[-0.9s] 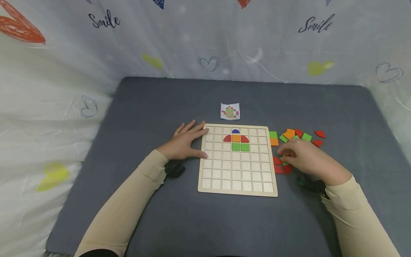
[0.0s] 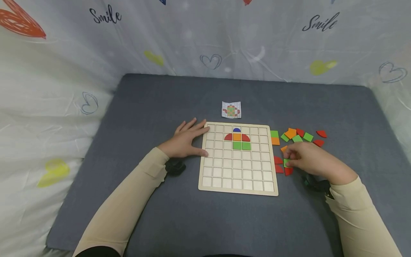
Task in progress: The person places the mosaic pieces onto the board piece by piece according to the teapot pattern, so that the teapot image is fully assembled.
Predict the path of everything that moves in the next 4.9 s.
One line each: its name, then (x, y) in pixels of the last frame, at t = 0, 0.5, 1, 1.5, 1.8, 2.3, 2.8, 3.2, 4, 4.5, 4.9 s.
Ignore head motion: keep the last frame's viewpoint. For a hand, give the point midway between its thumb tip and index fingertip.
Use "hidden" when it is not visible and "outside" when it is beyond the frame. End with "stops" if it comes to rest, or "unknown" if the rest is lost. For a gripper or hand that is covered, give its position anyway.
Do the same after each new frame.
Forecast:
green square tile: (287, 163) (287, 163) (277, 153) (255, 146) (241, 145) (228, 144) stops
right hand: (285, 164) (285, 164) (279, 154) (254, 144) (240, 142) (225, 141) (224, 143) (224, 143) (228, 145) (248, 139) (264, 137)

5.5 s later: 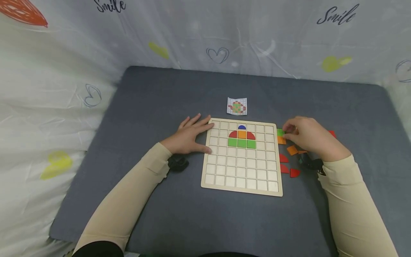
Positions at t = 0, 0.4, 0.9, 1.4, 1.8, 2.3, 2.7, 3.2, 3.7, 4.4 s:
orange square tile: (281, 141) (282, 140) (282, 144) (284, 142) (268, 145) (255, 152) (251, 154) stops
right hand: (282, 135) (280, 141) (281, 146) (285, 143) (270, 147) (256, 153) (251, 154) (251, 153) (255, 149) (278, 131)

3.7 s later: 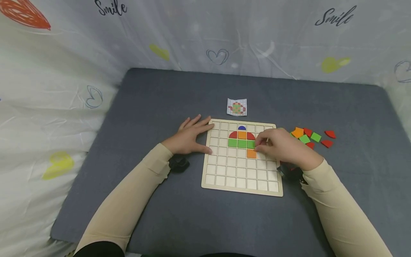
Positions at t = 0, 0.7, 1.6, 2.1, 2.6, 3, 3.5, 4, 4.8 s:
green square tile: (280, 132) (279, 131) (281, 135) (276, 139) (253, 146) (242, 151) stops
right hand: (255, 150) (277, 131) (280, 135) (275, 139) (251, 148) (241, 153) (239, 154) (250, 151) (291, 145)

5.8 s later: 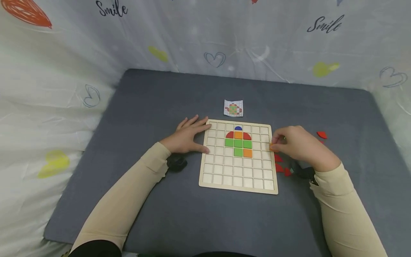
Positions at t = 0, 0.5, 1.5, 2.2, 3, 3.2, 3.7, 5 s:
orange square tile: (273, 146) (248, 150) (229, 152) stops
green square tile: (286, 137) (286, 137) (286, 137) (286, 137) (285, 137) (285, 136) (284, 136) (277, 141)
right hand: (271, 147) (245, 148) (226, 151) (233, 149) (273, 140) (279, 140) (285, 137) (275, 143)

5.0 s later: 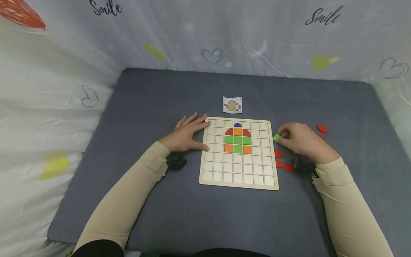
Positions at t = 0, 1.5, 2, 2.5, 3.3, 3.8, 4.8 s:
green square tile: (277, 137) (248, 155) (247, 159) stops
orange square tile: (297, 150) (297, 150) (297, 150) (297, 150) (296, 149) (296, 149) (279, 147)
right hand: (275, 139) (248, 158) (245, 160) (245, 160) (274, 151) (292, 151) (278, 148)

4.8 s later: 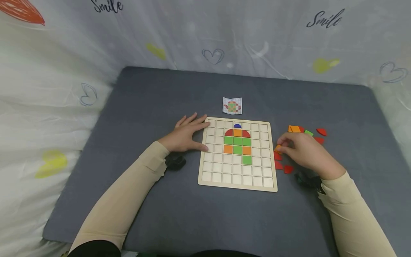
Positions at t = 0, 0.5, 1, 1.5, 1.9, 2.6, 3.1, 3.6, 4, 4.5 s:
orange square tile: (278, 148) (263, 147) (240, 152) (238, 159) stops
green square tile: (297, 137) (297, 137) (297, 137) (297, 137) (297, 137) hidden hidden (296, 138) (295, 138) (285, 137)
right hand: (277, 150) (260, 148) (238, 155) (234, 159) (234, 159) (258, 142) (285, 132) (296, 137) (295, 140) (285, 142)

